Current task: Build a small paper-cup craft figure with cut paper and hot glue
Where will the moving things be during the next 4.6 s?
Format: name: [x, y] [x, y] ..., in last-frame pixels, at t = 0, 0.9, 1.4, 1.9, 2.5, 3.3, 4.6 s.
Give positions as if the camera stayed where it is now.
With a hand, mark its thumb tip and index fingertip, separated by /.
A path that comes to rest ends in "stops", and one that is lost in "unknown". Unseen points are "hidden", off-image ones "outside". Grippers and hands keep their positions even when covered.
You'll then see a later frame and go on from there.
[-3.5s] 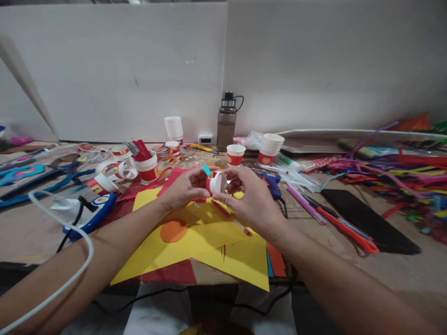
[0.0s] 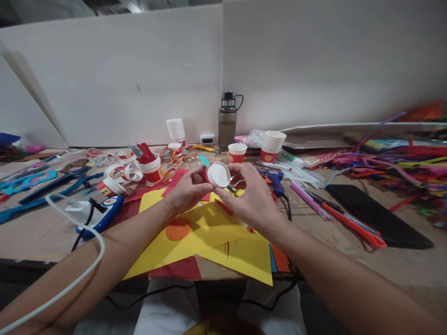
left hand: [215, 187]/[218, 168] [215, 196]/[218, 166] [215, 197]/[218, 168] [215, 198]/[218, 167] [222, 202]/[220, 169] [221, 202]/[217, 168] [208, 172]/[214, 157]
right hand: [217, 188]/[224, 173] [219, 192]/[221, 169] [218, 194]/[220, 171] [215, 196]/[221, 168] [221, 190]/[223, 171] [220, 188]/[224, 170] [214, 180]/[225, 172]

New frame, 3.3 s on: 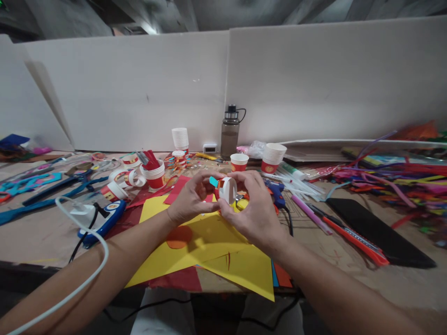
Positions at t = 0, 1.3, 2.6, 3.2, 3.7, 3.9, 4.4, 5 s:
red and white paper-cup craft with turquoise strip: [226, 191] [217, 178] [218, 180] [220, 180] [221, 181] [222, 182] [221, 183] [214, 177]
left hand: [224, 211]/[221, 178] [212, 182]/[218, 168] [214, 186]/[215, 171] [216, 189]/[214, 171] [218, 192]/[216, 171] [212, 184]/[216, 171] [211, 181]/[217, 169] [204, 170]/[220, 171]
right hand: [223, 198]/[227, 181] [217, 190]/[228, 182] [220, 194]/[228, 182] [222, 193]/[233, 172] [223, 191]/[224, 170] [226, 190]/[224, 170] [224, 194]/[223, 167] [231, 184]/[229, 172]

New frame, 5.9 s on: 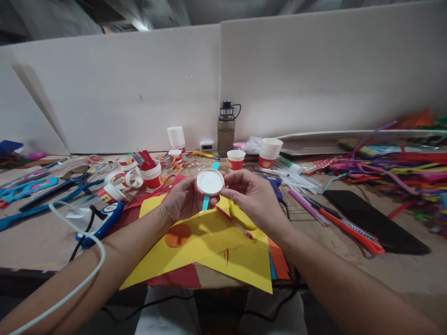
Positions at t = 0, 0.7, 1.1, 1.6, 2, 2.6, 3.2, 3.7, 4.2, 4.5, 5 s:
red and white paper-cup craft with turquoise strip: [210, 183] [215, 193] [217, 200] [217, 201] [217, 202] [213, 184] [216, 183] [202, 166] [200, 164] [213, 173] [216, 178]
left hand: [203, 174]/[221, 174] [207, 211]/[217, 177] [212, 217]/[223, 184] [211, 216]/[221, 186] [210, 218]/[220, 187] [206, 190]/[210, 171] [210, 191]/[212, 171] [194, 163]/[201, 161] [192, 162]/[199, 159] [207, 175]/[209, 163] [217, 189]/[218, 170]
right hand: [219, 190]/[223, 183] [227, 189]/[230, 176] [229, 189]/[228, 188] [229, 188]/[228, 189] [229, 189]/[227, 191] [224, 185]/[226, 173] [217, 193]/[216, 173] [233, 170]/[229, 162] [228, 176]/[224, 171] [224, 182]/[223, 168] [223, 184]/[218, 170]

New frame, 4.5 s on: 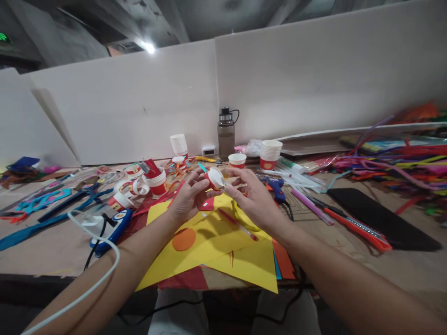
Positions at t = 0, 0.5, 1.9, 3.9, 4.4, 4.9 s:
red and white paper-cup craft with turquoise strip: [215, 178] [218, 182] [207, 176] [204, 174] [199, 170] [203, 172]
blue hot glue gun: [275, 185] [275, 185] [275, 185] [271, 179] [260, 167] [253, 174]
left hand: [209, 180]/[210, 168] [219, 192]/[220, 175] [199, 172]/[211, 171] [210, 189]/[203, 161] [207, 180]/[196, 161] [210, 184]/[198, 161]
right hand: [226, 186]/[225, 173] [224, 188]/[219, 175] [228, 184]/[224, 174] [268, 190]/[274, 190] [257, 187]/[254, 176] [251, 194]/[246, 178]

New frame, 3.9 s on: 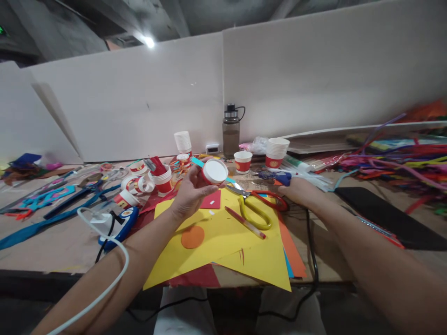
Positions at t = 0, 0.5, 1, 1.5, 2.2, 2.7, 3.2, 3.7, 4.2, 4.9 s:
blue hot glue gun: [279, 178] [274, 165] [266, 172] [265, 174] [266, 173] [268, 171] [266, 173] [265, 175] [266, 174] [270, 172]
left hand: [221, 187]/[213, 159] [216, 179]/[205, 159] [220, 182]/[207, 159] [220, 183]/[207, 158] [220, 183]/[206, 159] [219, 180]/[207, 166] [220, 184]/[207, 162] [222, 186]/[209, 163] [221, 184]/[207, 162] [218, 182]/[209, 167]
right hand: [276, 188]/[281, 188] [268, 186]/[265, 175] [263, 192]/[256, 176] [262, 191]/[254, 179] [263, 191]/[256, 180] [264, 190]/[258, 178] [262, 191]/[254, 178] [261, 193]/[253, 177] [262, 192]/[254, 180] [265, 191]/[259, 178]

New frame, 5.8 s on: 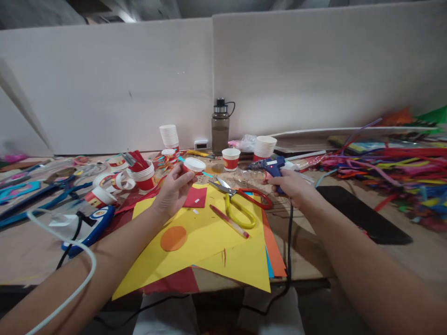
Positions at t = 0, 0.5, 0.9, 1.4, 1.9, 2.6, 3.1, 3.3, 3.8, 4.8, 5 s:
red and white paper-cup craft with turquoise strip: [194, 167] [197, 167] [201, 169] [207, 172] stops
blue hot glue gun: [272, 167] [270, 174] [269, 182] stops
left hand: [194, 172]/[191, 164] [199, 175]/[196, 164] [203, 179]/[201, 164] [207, 183]/[207, 164] [208, 184]/[206, 165] [207, 185]/[205, 166] [207, 186]/[206, 164] [207, 186]/[206, 165] [211, 188]/[209, 165] stops

